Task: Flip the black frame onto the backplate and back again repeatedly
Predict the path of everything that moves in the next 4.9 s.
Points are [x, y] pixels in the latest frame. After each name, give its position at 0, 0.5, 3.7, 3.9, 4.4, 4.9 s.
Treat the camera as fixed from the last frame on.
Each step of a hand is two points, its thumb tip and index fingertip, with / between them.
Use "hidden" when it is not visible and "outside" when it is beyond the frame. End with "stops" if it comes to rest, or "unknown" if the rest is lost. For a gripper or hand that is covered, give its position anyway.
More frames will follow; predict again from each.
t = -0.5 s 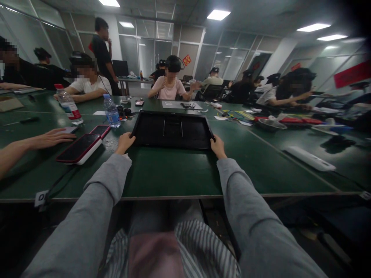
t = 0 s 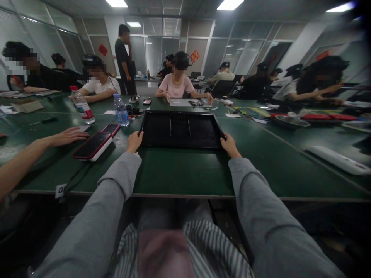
black rectangular bezel frame: [181, 129] [184, 130] [178, 136] [178, 136] [179, 137] [179, 133]
black plastic backplate: [181, 130] [184, 131] [262, 133] stops
right hand: [219, 138]/[220, 131] [222, 137]/[223, 131] [218, 142]/[217, 136] [219, 141]/[217, 136] [233, 134]/[241, 119] [273, 149]/[303, 146]

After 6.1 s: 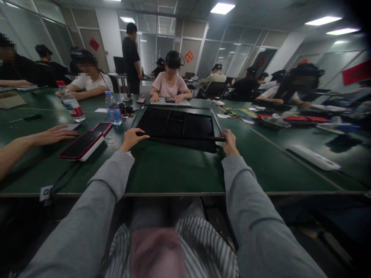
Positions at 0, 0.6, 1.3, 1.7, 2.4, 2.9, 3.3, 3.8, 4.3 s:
black rectangular bezel frame: [179, 123] [176, 126] [175, 128] [174, 129] [205, 124] [245, 129] [245, 121] [244, 110] [197, 109]
black plastic backplate: [176, 127] [176, 128] [175, 129] [174, 130] [205, 125] [245, 131] stops
left hand: [149, 136]/[144, 134] [151, 138]/[147, 137] [136, 133]/[135, 131] [135, 132]/[132, 132] [127, 136]/[132, 137] [126, 135]/[130, 136] [127, 135]/[131, 136] [127, 135]/[131, 136] [127, 133]/[131, 132]

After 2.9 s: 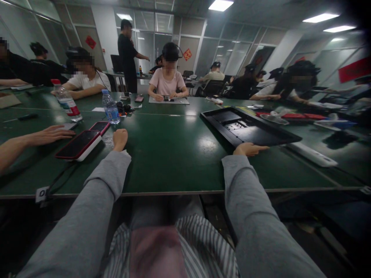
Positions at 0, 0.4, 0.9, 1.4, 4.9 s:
black rectangular bezel frame: [243, 127] [243, 119] [242, 108] [196, 107] [181, 113]
black plastic backplate: [243, 128] [244, 129] [246, 129] [246, 129] [178, 127]
left hand: [124, 134]/[128, 136] [125, 134]/[130, 135] [124, 134]/[129, 135] [125, 132]/[129, 131] [148, 133]/[142, 130]

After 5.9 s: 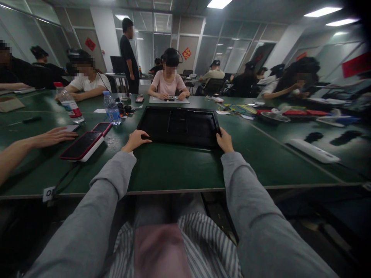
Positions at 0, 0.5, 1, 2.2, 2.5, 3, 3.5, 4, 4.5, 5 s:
black rectangular bezel frame: [179, 126] [176, 127] [173, 127] [173, 128] [174, 128] [173, 130] [182, 126] [228, 124] [246, 126] [235, 104]
black plastic backplate: [178, 127] [176, 127] [173, 128] [173, 129] [174, 129] [173, 131] [182, 127] [228, 126] [246, 127] [245, 127]
left hand: [152, 140]/[149, 138] [139, 131]/[136, 128] [136, 131]/[133, 131] [135, 133]/[132, 137] [135, 133]/[132, 137] [132, 130]/[131, 136] [127, 133]/[129, 132] [127, 137]/[132, 137] [128, 137]/[133, 138] [127, 135]/[132, 135]

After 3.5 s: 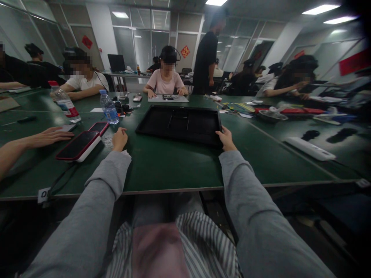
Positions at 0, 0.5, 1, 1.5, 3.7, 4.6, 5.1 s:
black rectangular bezel frame: [180, 125] [226, 123] [244, 125] [233, 102] [170, 132] [173, 130] [174, 128]
black plastic backplate: [180, 126] [226, 124] [244, 126] stops
left hand: [124, 132]/[127, 131] [124, 136]/[130, 136] [125, 136]/[130, 137] [124, 134]/[129, 134] [141, 133]/[135, 132] [149, 141]/[146, 140] [149, 140]/[146, 138]
right hand: [215, 131]/[217, 125] [241, 137]/[255, 137] [251, 142]/[269, 144] [233, 126]/[243, 113] [208, 137]/[207, 131] [211, 136]/[209, 130] [244, 135]/[256, 126]

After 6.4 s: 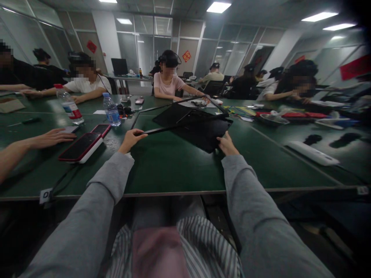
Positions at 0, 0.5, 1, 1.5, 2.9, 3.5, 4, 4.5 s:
black rectangular bezel frame: [181, 114] [176, 124] [175, 127] [176, 128] [173, 132] [186, 127] [240, 127] [249, 126]
black plastic backplate: [194, 125] [176, 129] [175, 128] [176, 129] [173, 132] [186, 128] [240, 128] [248, 129]
left hand: [149, 135]/[144, 134] [147, 138]/[144, 136] [149, 141]/[145, 139] [148, 140]/[146, 140] [133, 132]/[132, 133] [129, 132]/[129, 129] [127, 133]/[128, 130] [125, 128]/[125, 124]
right hand: [214, 135]/[222, 125] [220, 124]/[218, 126] [212, 135]/[214, 127] [213, 137]/[214, 130] [211, 133]/[211, 129] [219, 133]/[222, 129] [251, 144]/[264, 143] [238, 132]/[251, 124]

